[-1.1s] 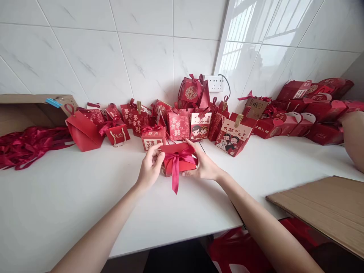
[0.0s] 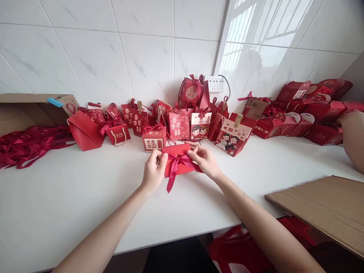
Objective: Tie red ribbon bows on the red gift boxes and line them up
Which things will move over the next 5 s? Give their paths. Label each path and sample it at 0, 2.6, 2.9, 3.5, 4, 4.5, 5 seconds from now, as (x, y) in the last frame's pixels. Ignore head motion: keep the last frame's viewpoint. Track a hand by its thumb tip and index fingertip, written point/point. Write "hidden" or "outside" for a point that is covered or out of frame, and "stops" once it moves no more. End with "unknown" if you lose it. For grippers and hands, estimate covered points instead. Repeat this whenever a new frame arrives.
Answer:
red gift box with cream label, bow and cord handle: (154, 139) (154, 139) (154, 139) (154, 144) (170, 182) (175, 188) (171, 169)
left hand: (165, 154)/(161, 162) (177, 171)/(174, 176) (173, 170)/(173, 179) (153, 154)/(156, 159) (155, 150)/(158, 151) (169, 176)/(178, 166) (162, 156)/(164, 154)

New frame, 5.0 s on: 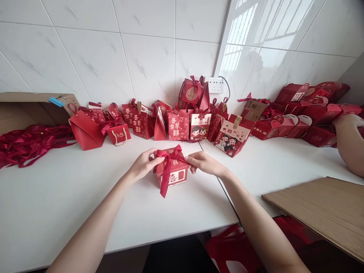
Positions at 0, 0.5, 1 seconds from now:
left hand: (162, 156)/(164, 154) (161, 166)/(173, 159) (173, 162)/(170, 166)
right hand: (184, 156)/(192, 169) (180, 167)/(188, 177) (181, 181)/(185, 193)

